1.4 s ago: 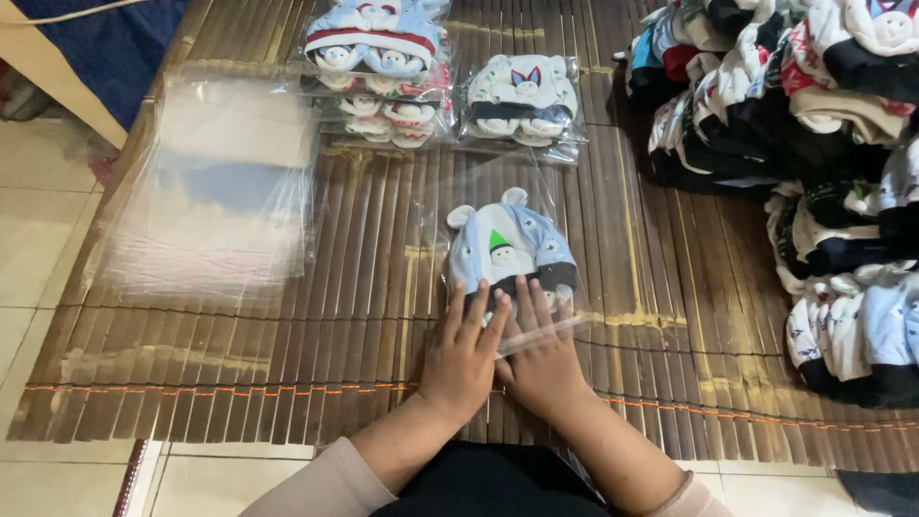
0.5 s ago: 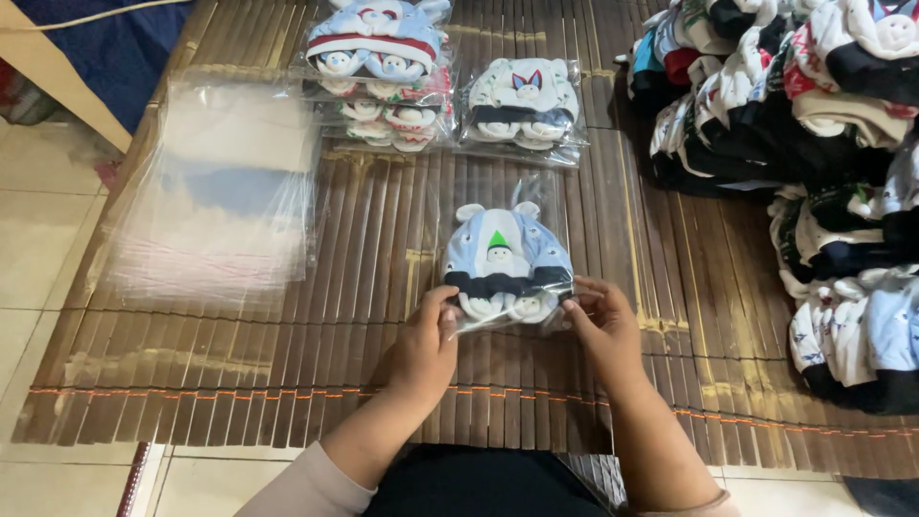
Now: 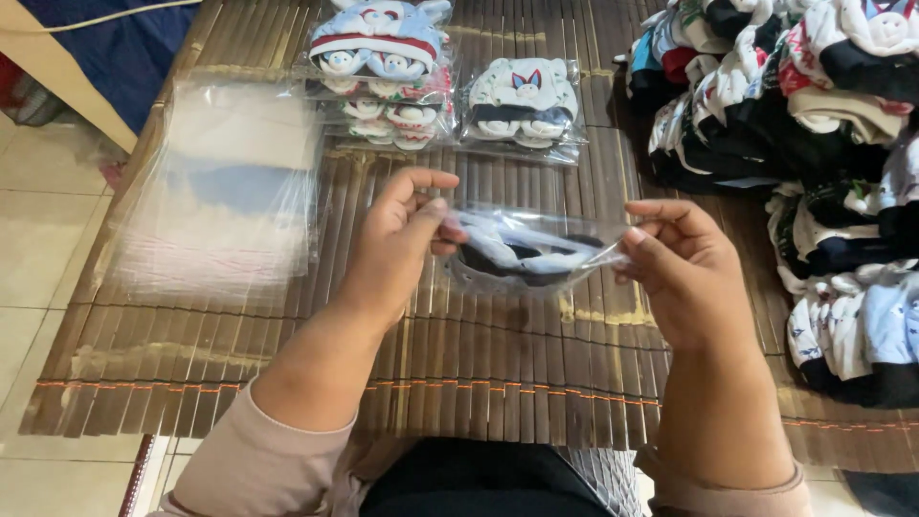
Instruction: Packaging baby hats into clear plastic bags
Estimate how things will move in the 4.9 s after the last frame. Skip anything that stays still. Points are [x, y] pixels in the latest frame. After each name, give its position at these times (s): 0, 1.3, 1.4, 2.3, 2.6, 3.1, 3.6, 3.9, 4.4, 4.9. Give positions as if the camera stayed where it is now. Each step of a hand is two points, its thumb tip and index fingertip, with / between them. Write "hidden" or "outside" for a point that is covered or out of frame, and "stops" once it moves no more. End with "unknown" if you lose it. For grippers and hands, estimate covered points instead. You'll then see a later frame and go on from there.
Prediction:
clear plastic bag with blue baby hat and booties: [528, 250] [507, 284] [508, 286] [505, 281] [508, 285] stops
left hand: [439, 206]/[452, 182] [498, 251]/[502, 218] [504, 245]/[497, 213] [508, 269]/[489, 221] [498, 306]/[480, 241] [498, 304]/[480, 240] [504, 344]/[497, 267] [497, 348]/[495, 266] [501, 347]/[494, 263] [422, 320]/[418, 303]
right hand: [631, 235]/[638, 207] [523, 264]/[520, 230] [513, 251]/[516, 218] [514, 270]/[530, 226] [523, 296]/[531, 246] [519, 303]/[531, 247] [528, 347]/[543, 268] [528, 353]/[542, 271] [531, 352]/[548, 268] [591, 335]/[589, 320]

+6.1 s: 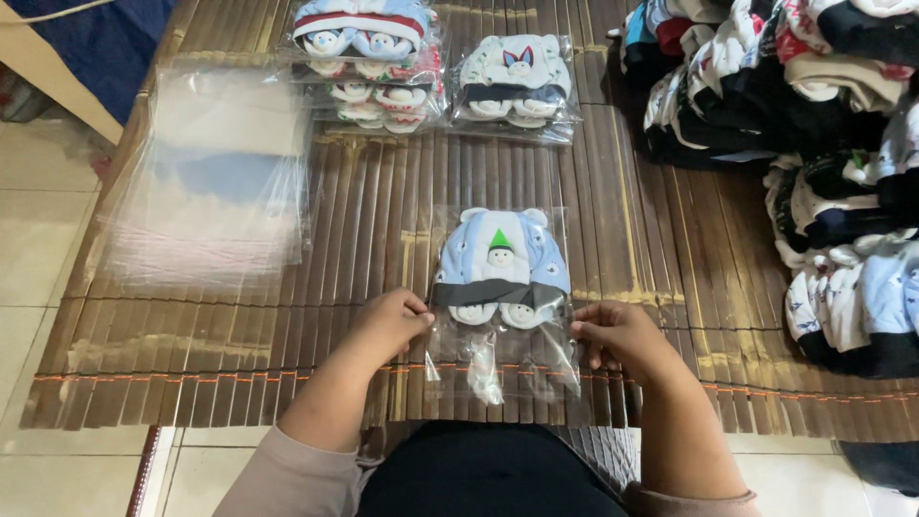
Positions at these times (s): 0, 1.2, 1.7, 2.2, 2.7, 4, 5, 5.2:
clear plastic bag with blue baby hat and booties: [501, 273] [503, 265] [507, 253] [501, 263] [503, 266] [519, 281] [503, 278] [501, 277]
left hand: [428, 324]/[422, 318] [432, 308]/[433, 306] [441, 286]/[434, 284] [438, 314]/[430, 314] [433, 312]/[422, 315] [445, 335]/[435, 308] [502, 246]/[494, 206] [513, 260]/[496, 217]
right hand: [580, 330]/[577, 321] [572, 322]/[574, 312] [586, 302]/[593, 279] [573, 330]/[566, 322] [575, 331]/[582, 312] [581, 329]/[584, 308] [513, 256]/[520, 221] [505, 262]/[510, 227]

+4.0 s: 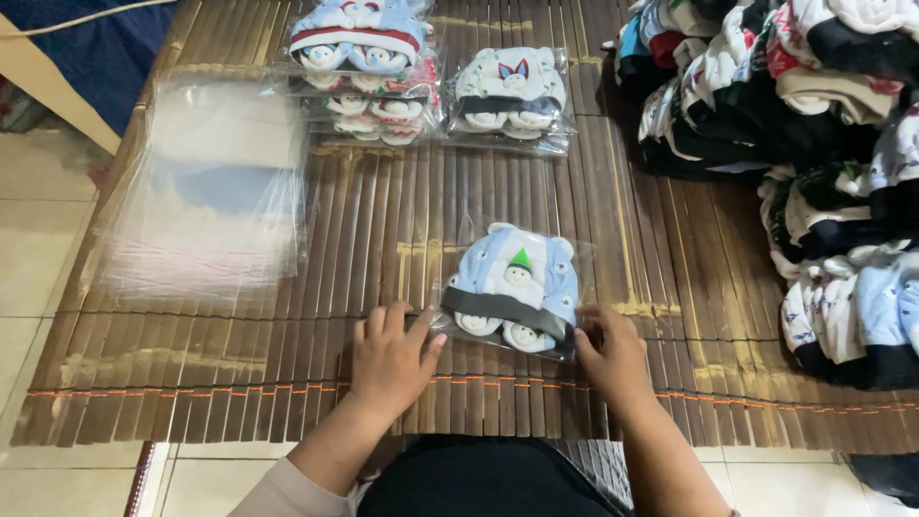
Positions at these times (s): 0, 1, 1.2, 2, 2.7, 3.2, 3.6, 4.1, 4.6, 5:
clear plastic bag with blue baby hat and booties: [514, 287] [498, 284] [496, 283] [498, 284] [497, 282] [496, 289] [494, 287] [493, 282] [498, 294] [557, 250]
left hand: [440, 341]/[431, 314] [497, 253]/[489, 213] [508, 266]/[491, 224] [505, 261]/[486, 229] [502, 266]/[488, 223] [483, 298]/[475, 254] [479, 298]/[470, 254] [418, 298]/[379, 280] [453, 306]/[428, 264] [414, 299]/[418, 277]
right hand: [577, 335]/[579, 314] [508, 263]/[514, 227] [500, 268]/[505, 233] [500, 265]/[505, 237] [499, 271]/[508, 231] [517, 305]/[521, 263] [508, 313]/[519, 263] [493, 339]/[482, 304] [495, 354]/[480, 307] [586, 262]/[565, 222]

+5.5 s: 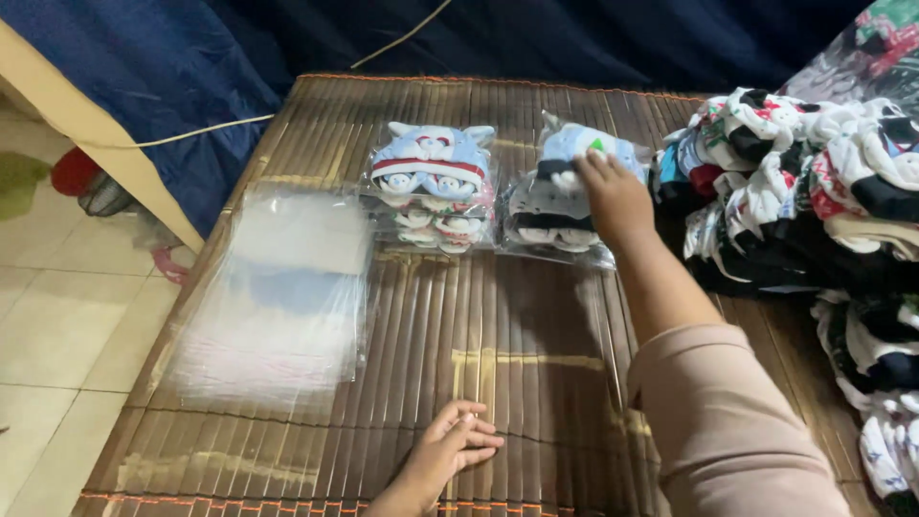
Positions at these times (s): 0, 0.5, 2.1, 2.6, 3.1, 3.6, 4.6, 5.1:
clear plastic bag with blue baby hat and booties: [586, 165] [564, 199] stops
light blue baby hat with ears and black brim: hidden hidden outside outside outside [608, 340] [552, 395] [545, 399]
light blue baby bootie with snowman face: hidden hidden outside [875, 398] [720, 358] [565, 318] [521, 421] [441, 367]
light blue baby bootie with snowman face: hidden hidden outside outside [774, 362] [634, 325] [579, 403] [666, 377]
left hand: [469, 418]/[485, 411] [471, 423]/[485, 416] [466, 416]/[481, 408] [467, 417]/[482, 409] [469, 417]/[484, 409] [467, 415]/[481, 405] [515, 463]/[531, 415] [448, 397]/[449, 380]
right hand: [583, 181]/[575, 155] [540, 244]/[541, 202] outside unknown

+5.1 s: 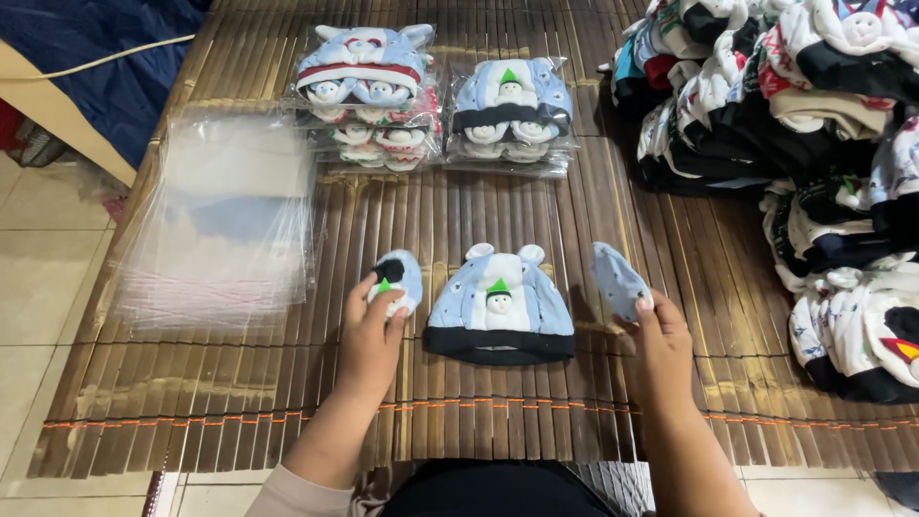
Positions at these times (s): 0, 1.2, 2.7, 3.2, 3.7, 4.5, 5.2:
light blue baby hat with ears and black brim: [498, 307] [502, 302] [515, 298] [516, 301] [522, 298] [518, 294] [513, 289]
light blue baby bootie with snowman face: [393, 284] [395, 291] [395, 291] [395, 291] [391, 285] [564, 286] [511, 330]
light blue baby bootie with snowman face: [620, 283] [591, 293] [552, 337] [553, 349] [540, 353] stops
left hand: [404, 312]/[403, 297] [495, 311]/[509, 299] [513, 326]/[529, 298] [505, 337]/[530, 304] [534, 350]/[541, 309] [482, 327]/[478, 315] [480, 310]/[483, 309]
right hand: [638, 304]/[630, 292] [590, 331]/[578, 301] [553, 363]/[550, 332] [555, 373]/[550, 339] [401, 338]/[380, 289] [567, 307]/[572, 270] [491, 366]/[485, 338]

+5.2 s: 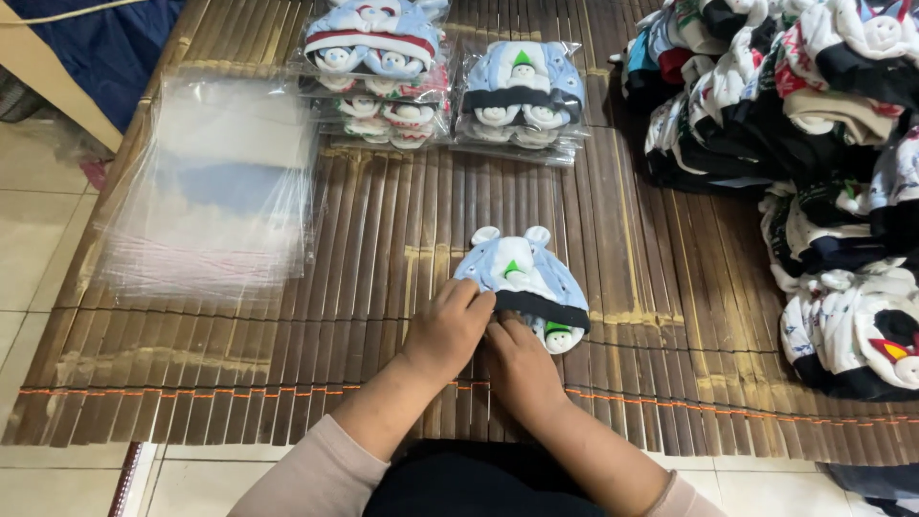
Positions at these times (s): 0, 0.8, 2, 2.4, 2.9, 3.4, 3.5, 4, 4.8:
light blue baby bootie with snowman face: [514, 322] [498, 340] [492, 346] stops
left hand: [484, 300]/[488, 299] [450, 336]/[472, 309] [448, 343]/[471, 306] [495, 336]/[513, 307] [503, 337]/[506, 329] [478, 354]/[478, 348] [479, 357]/[479, 352] [449, 317]/[432, 296] [451, 301]/[435, 304]
right hand: [490, 357]/[485, 328] [511, 360]/[503, 331] [589, 353]/[572, 322] [548, 255]/[544, 237] [540, 238]/[536, 231] [495, 232]/[499, 228] [498, 227]/[502, 224] [556, 266]/[574, 261] [479, 359]/[471, 330]

